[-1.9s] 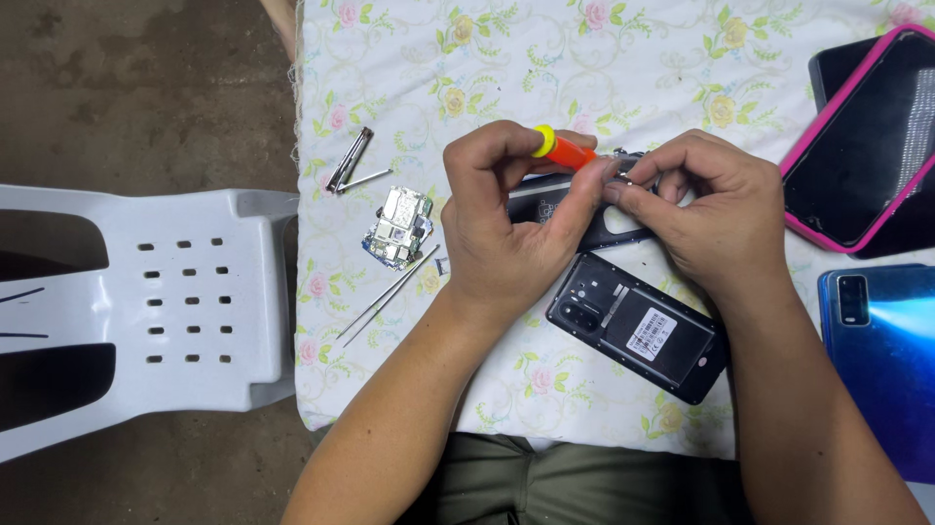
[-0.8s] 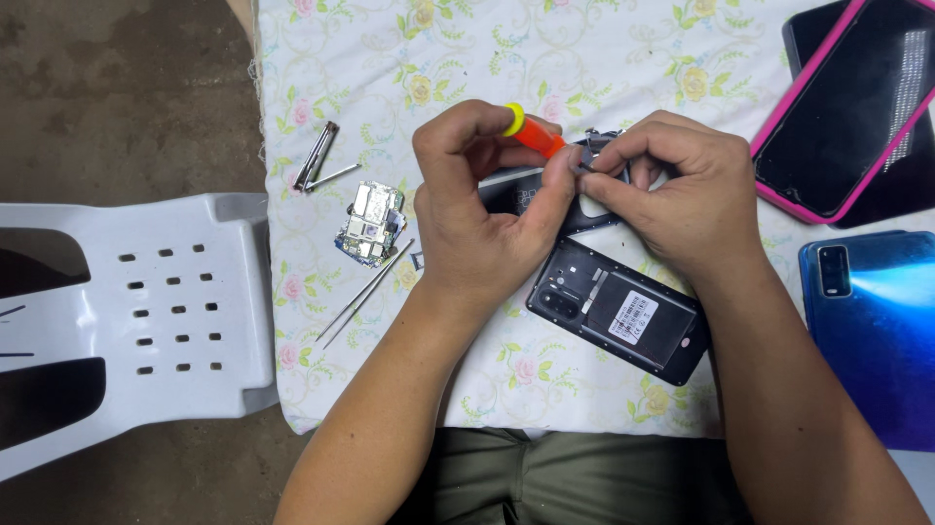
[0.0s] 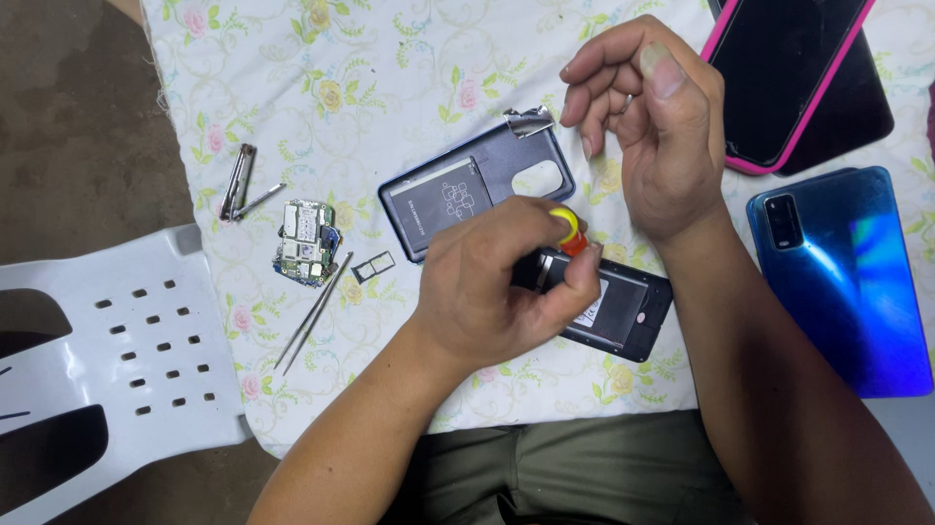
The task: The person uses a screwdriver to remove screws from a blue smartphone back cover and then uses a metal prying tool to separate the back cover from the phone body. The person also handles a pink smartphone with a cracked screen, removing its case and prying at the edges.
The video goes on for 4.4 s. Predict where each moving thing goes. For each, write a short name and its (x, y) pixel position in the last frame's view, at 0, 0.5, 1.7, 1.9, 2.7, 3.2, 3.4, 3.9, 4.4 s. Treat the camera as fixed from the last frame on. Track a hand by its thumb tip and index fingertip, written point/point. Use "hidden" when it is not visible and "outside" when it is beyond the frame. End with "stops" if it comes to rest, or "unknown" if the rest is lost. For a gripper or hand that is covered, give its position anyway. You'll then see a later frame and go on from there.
orange screwdriver with yellow cap: (571, 241) (590, 242) (643, 302) (585, 282) (434, 232) (453, 227) (447, 205) (315, 116) (318, 196)
flat dark gray phone battery: (441, 206) (441, 206) (441, 206) (441, 206) (467, 209) (474, 198) (478, 200) (363, 116) (347, 139)
small crumpled silver foil packet: (529, 120) (529, 120) (529, 120) (529, 120) (553, 121) (552, 120) (557, 119) (582, 85) (599, 60)
left hand: (599, 247)/(551, 218) (609, 258)/(595, 231) (641, 305)/(627, 304) (635, 324)/(640, 316) (472, 252)/(442, 198) (479, 250)/(433, 209) (474, 245)/(436, 189) (364, 133)/(330, 87) (340, 152)/(369, 185)
right hand: (671, 56)/(585, 85) (666, 52)/(578, 91) (675, 31)/(579, 80) (664, 29)/(576, 81) (527, 154)/(535, 109) (534, 146)/(537, 112) (535, 144)/(542, 112) (556, 107)/(570, 81) (580, 87)/(602, 49)

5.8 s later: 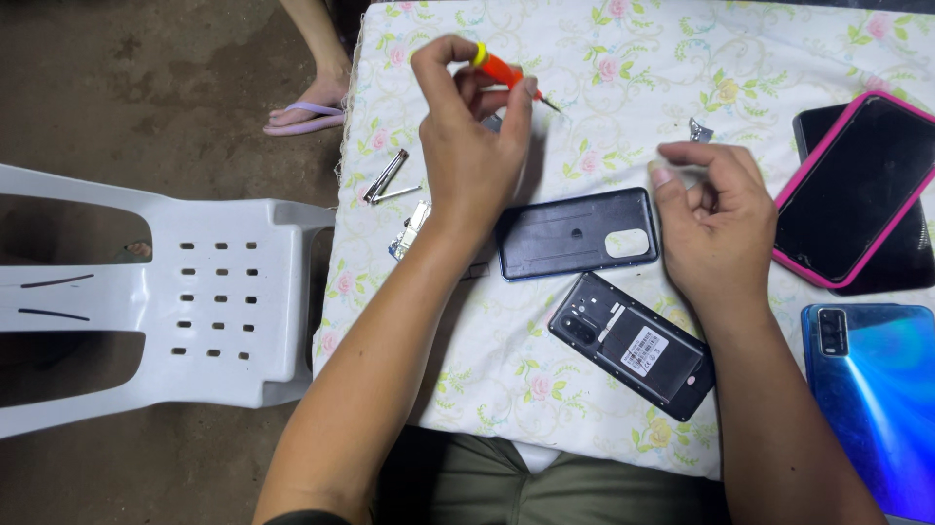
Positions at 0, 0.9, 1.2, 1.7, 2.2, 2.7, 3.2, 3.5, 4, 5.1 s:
orange screwdriver with yellow cap: (508, 76) (544, 152) (544, 151) (555, 158) (557, 156) (660, 280) (681, 304) (737, 324) hidden hidden
left hand: (527, 83)/(467, 48) (575, 157)/(505, 118) (573, 156)/(504, 115) (582, 172)/(516, 135) (585, 166)/(516, 130) (671, 303)/(644, 250) (690, 322)/(675, 290) (693, 358)/(724, 325) (727, 361)/(749, 340) (715, 346)/(727, 325)
right hand: (656, 169)/(663, 157) (599, 212)/(608, 195) (603, 210)/(608, 193) (602, 211)/(611, 193) (603, 204)/(609, 188) (645, 164)/(644, 166) (644, 158)/(641, 161) (651, 154)/(648, 157) (650, 155)/(648, 157) (636, 165)/(640, 161)

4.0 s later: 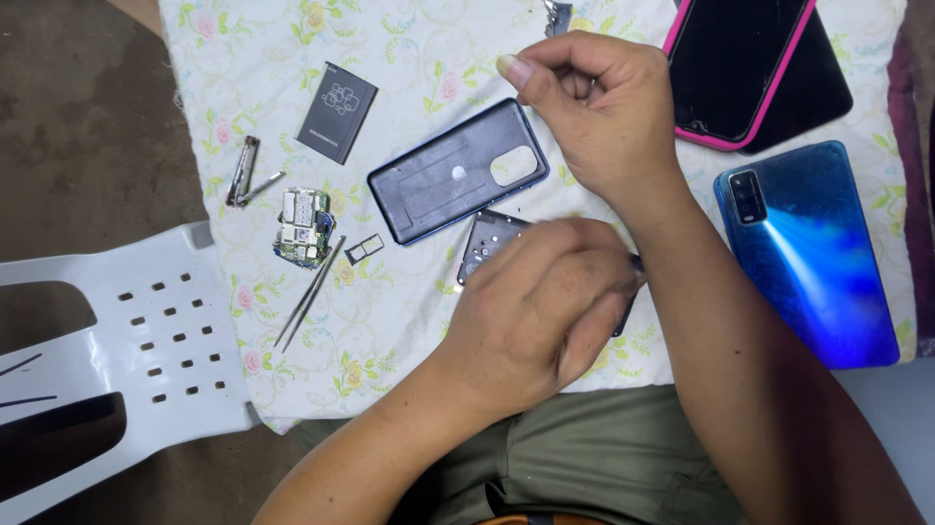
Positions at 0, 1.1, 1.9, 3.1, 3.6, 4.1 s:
orange screwdriver with yellow cap: hidden hidden (385, 100) (414, 108) (477, 171) (592, 246)
left hand: (624, 290)/(629, 266) (612, 274)/(609, 252) (429, 98)/(316, 98) (458, 110)/(364, 102) (521, 189)/(422, 155) (624, 258)/(570, 236)
right hand: (509, 65)/(513, 66) (498, 82)/(504, 74) (495, 106)/(499, 90) (505, 132)/(504, 117) (592, 36)/(531, 71) outside/(540, 62)

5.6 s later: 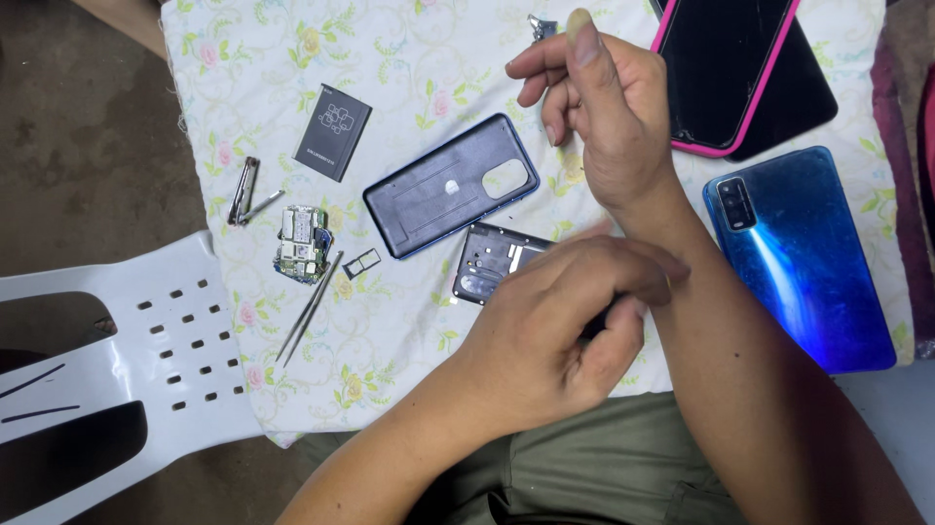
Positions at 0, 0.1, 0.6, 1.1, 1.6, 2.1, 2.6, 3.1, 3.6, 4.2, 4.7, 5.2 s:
orange screwdriver with yellow cap: hidden hidden (636, 295) (460, 189) (438, 176) (401, 117) (370, 150) (388, 148) (383, 153) (510, 356) (536, 373) (571, 411)
left hand: (648, 308)/(651, 288) (644, 304)/(643, 285) (639, 307)/(645, 280) (486, 203)/(420, 170) (466, 186)/(390, 174) (428, 128)/(351, 126) (398, 156)/(312, 146) (420, 154)/(332, 139) (424, 154)/(325, 142) (541, 360)/(469, 368) (566, 375)/(513, 391) (608, 419)/(586, 429)
right hand: (595, 25)/(520, 72) (595, 24)/(523, 69) (595, 13)/(525, 63) (621, 8)/(547, 71) (610, 27)/(543, 81) (548, 59)/(532, 82) (479, 198)/(469, 149) (481, 180)/(477, 155) (484, 178)/(480, 152) (488, 123)/(482, 116) stops

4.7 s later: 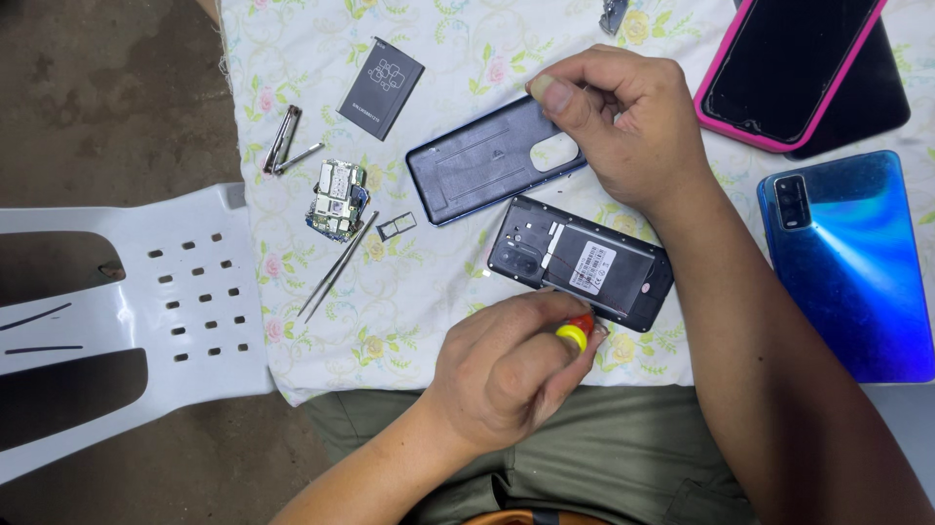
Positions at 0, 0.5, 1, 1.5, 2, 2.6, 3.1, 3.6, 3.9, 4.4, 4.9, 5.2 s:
orange screwdriver with yellow cap: (580, 330) (609, 370) (596, 340) (579, 346) (475, 227) (368, 103) (364, 119) (404, 119) (429, 110) (415, 114) stops
dark blue phone back cover: (498, 157) (498, 157) (498, 157) (498, 157) (498, 157) (498, 157) (498, 158) (477, 142) stops
left hand: (604, 337)/(562, 341) (643, 382)/(626, 385) (626, 395)/(620, 381) (606, 391)/(611, 369) (606, 380)/(609, 361) (395, 103)/(309, 69) (392, 122)/(309, 97) (432, 125)/(345, 99) (454, 118)/(363, 91) (441, 123)/(353, 99) (442, 129)/(356, 108) (448, 131)/(362, 111)
right hand: (543, 94)/(538, 89) (543, 98)/(532, 91) (547, 77)/(533, 83) (601, 27)/(544, 75) (635, 10)/(558, 68) (601, 35)/(566, 75) (543, 102)/(548, 94) (505, 168)/(504, 135) (517, 160)/(529, 145) (504, 155)/(509, 137) stops

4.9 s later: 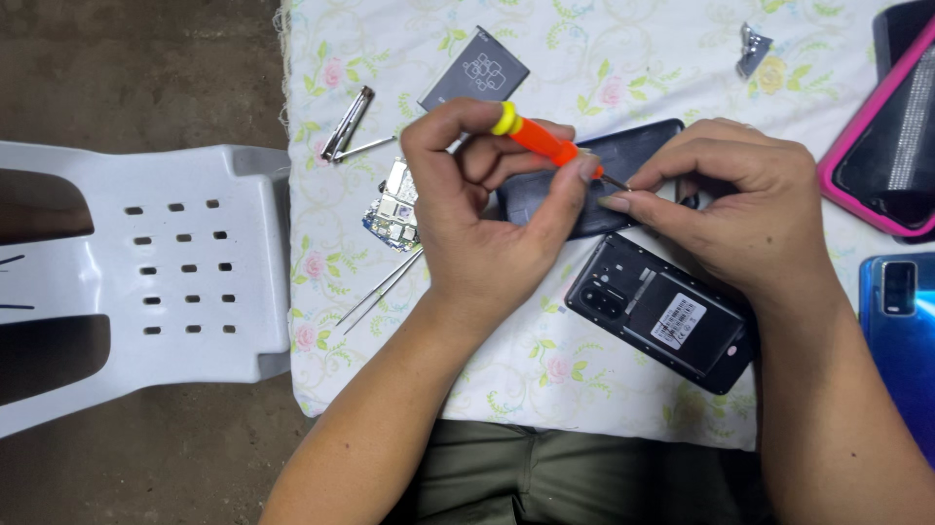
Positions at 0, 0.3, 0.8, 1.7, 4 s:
orange screwdriver with yellow cap: (558, 150) (555, 151) (565, 155) (586, 170) hidden
left hand: (579, 166)/(493, 123) (586, 169)/(498, 127) (587, 173)/(508, 131) (604, 192)/(548, 152) (519, 197)/(466, 199)
right hand: (620, 202)/(638, 182) (625, 201)/(637, 183) (624, 202)/(642, 185) (614, 206)/(639, 190) (785, 408)/(786, 357)

